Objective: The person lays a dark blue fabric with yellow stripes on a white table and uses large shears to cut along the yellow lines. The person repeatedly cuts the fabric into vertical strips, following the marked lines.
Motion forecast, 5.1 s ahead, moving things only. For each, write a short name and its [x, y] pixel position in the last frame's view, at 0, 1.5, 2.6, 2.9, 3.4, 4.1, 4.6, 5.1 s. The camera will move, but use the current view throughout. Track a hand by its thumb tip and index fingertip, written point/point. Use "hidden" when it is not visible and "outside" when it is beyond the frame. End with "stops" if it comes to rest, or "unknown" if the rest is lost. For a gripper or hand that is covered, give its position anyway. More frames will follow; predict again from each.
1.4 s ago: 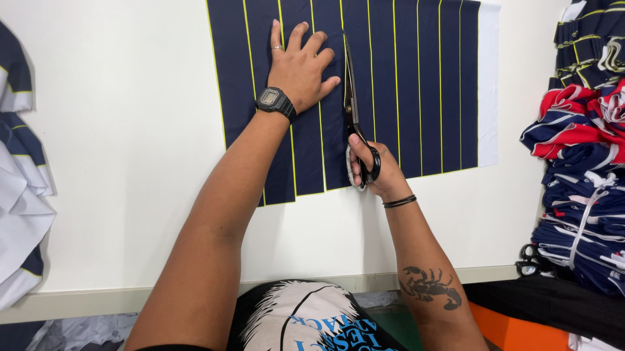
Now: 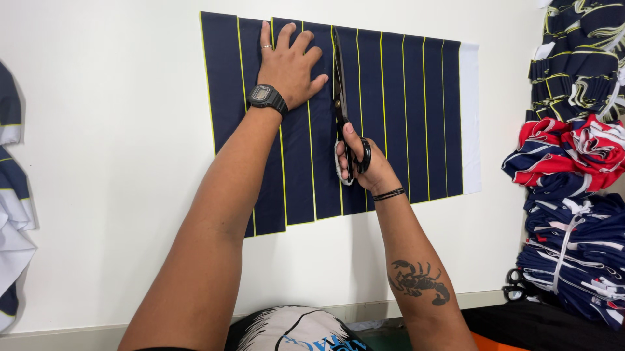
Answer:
large black-handled shears: [341, 109] [407, 162] [373, 239] [356, 218] [354, 207] stops
left hand: [322, 79]/[315, 56] [336, 106]/[329, 75] [317, 176]/[320, 156] [320, 177]/[322, 157] stops
right hand: [348, 123]/[340, 153] [305, 172]/[310, 184] [381, 264]/[363, 273] [365, 249]/[352, 259] [362, 235]/[349, 245] [362, 235]/[350, 245] [362, 235]/[350, 247] [355, 235]/[354, 252]

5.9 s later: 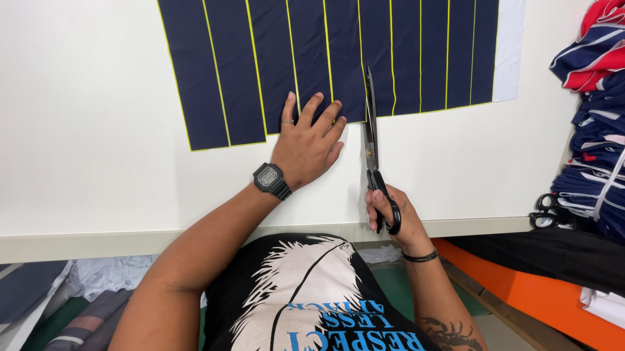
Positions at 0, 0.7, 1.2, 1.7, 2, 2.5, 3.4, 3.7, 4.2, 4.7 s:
large black-handled shears: [372, 156] [370, 142] [371, 135] [367, 137] [367, 127] [368, 113] [367, 93] [367, 91] [367, 92] [367, 83]
left hand: [340, 144]/[341, 120] [339, 146]/[341, 122] [339, 146]/[341, 122] [346, 122]/[345, 99] [342, 84]/[336, 59] [343, 85]/[337, 58] [344, 86]/[336, 62] [344, 86]/[337, 60] [347, 81]/[338, 56] [348, 47]/[339, 13]
right hand: [375, 189]/[367, 204] [376, 173]/[365, 189] [373, 168]/[364, 185] [371, 167]/[364, 185] [373, 156]/[362, 175] [372, 141]/[362, 163] [373, 122]/[363, 146] [373, 121]/[364, 145] [368, 122]/[365, 145] [375, 109]/[364, 137]

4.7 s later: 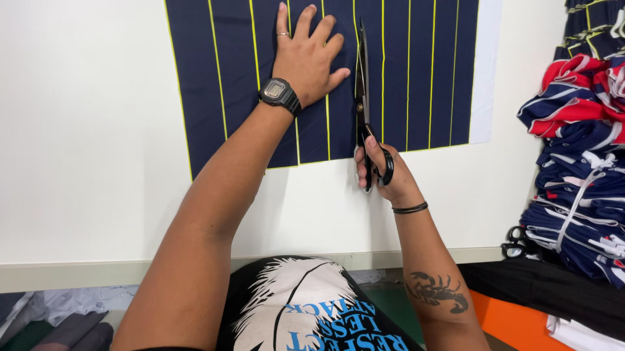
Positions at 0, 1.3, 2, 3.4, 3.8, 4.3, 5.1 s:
large black-handled shears: [363, 109] [362, 88] [361, 75] [358, 36] [355, 41] [359, 39] [357, 33]
left hand: [345, 73]/[337, 42] [344, 72]/[335, 43] [340, 19]/outside [340, 16]/outside [340, 13]/outside outside outside
right hand: [371, 136]/[359, 160] [368, 111]/[359, 139] [368, 93]/[356, 125] [366, 53]/[353, 90] [359, 64]/[353, 96] [368, 57]/[355, 93] [364, 52]/[354, 88]

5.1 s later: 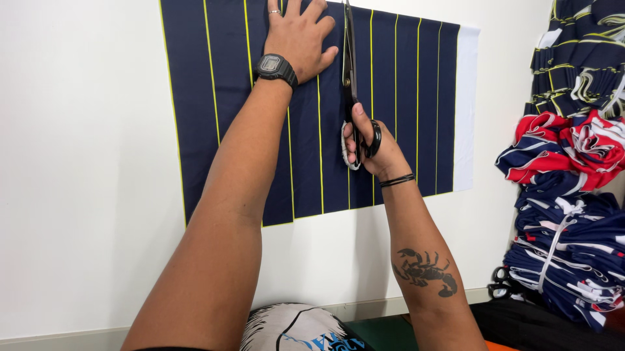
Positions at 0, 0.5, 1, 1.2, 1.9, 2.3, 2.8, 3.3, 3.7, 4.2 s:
large black-handled shears: [351, 86] [351, 92] [388, 263] [382, 260] [369, 232] [371, 233] [369, 231] [369, 214] stops
left hand: [333, 49]/[328, 24] [331, 48]/[326, 24] [349, 123]/[348, 112] [347, 187]/[347, 179] [344, 187]/[345, 178] stops
right hand: [357, 103]/[347, 134] [359, 116]/[348, 142] [388, 300]/[376, 302] [387, 294]/[370, 300] [379, 266]/[365, 273] [380, 264]/[368, 273] [373, 261]/[370, 275] [378, 245]/[365, 257] [377, 244]/[365, 255] [369, 242]/[365, 257]

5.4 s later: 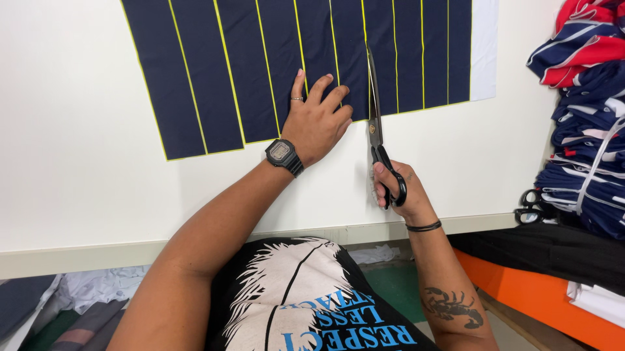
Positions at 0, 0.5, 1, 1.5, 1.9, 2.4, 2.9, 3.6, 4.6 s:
large black-handled shears: [376, 132] [379, 112] [376, 112] [377, 93] [377, 92] [377, 71] [374, 71] [378, 51] [374, 30]
left hand: [348, 123]/[346, 115] [349, 122]/[347, 114] [353, 108]/[349, 99] [355, 66]/[349, 38] [357, 63]/[349, 38] [356, 63]/[348, 39] [360, 42]/[349, 17] [356, 12]/outside [355, 11]/outside
right hand: [378, 161]/[377, 181] [388, 140]/[376, 162] [382, 138]/[376, 161] [388, 123]/[375, 148] [379, 123]/[379, 146] [385, 99]/[376, 127] [384, 97]/[373, 127] [380, 81]/[377, 110] [377, 60]/[378, 90]

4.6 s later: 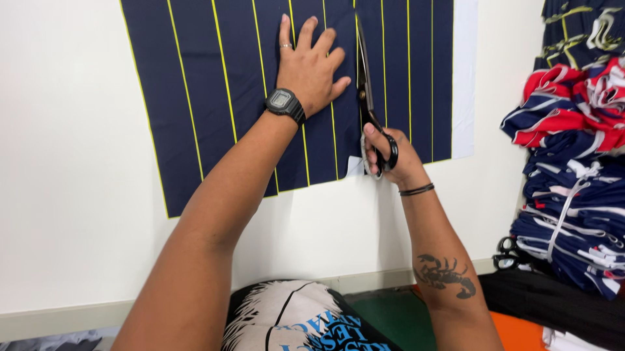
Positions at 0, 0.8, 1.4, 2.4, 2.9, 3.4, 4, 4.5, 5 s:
large black-handled shears: [365, 98] [363, 84] [361, 71] [362, 59] [409, 121] [423, 246] [437, 246] [416, 251] [386, 257]
left hand: [347, 80]/[337, 56] [342, 53]/[333, 32] [342, 54]/[334, 31] [345, 56]/[336, 33] [340, 37]/[330, 9] [355, 179]/[353, 152] [381, 192]/[385, 161] [436, 350]/[433, 333] outside
right hand: [369, 123]/[368, 147] [370, 107]/[363, 135] [371, 87]/[360, 120] [368, 75]/[363, 108] [402, 175]/[402, 181] [397, 264]/[392, 265] [378, 246]/[379, 246] unknown

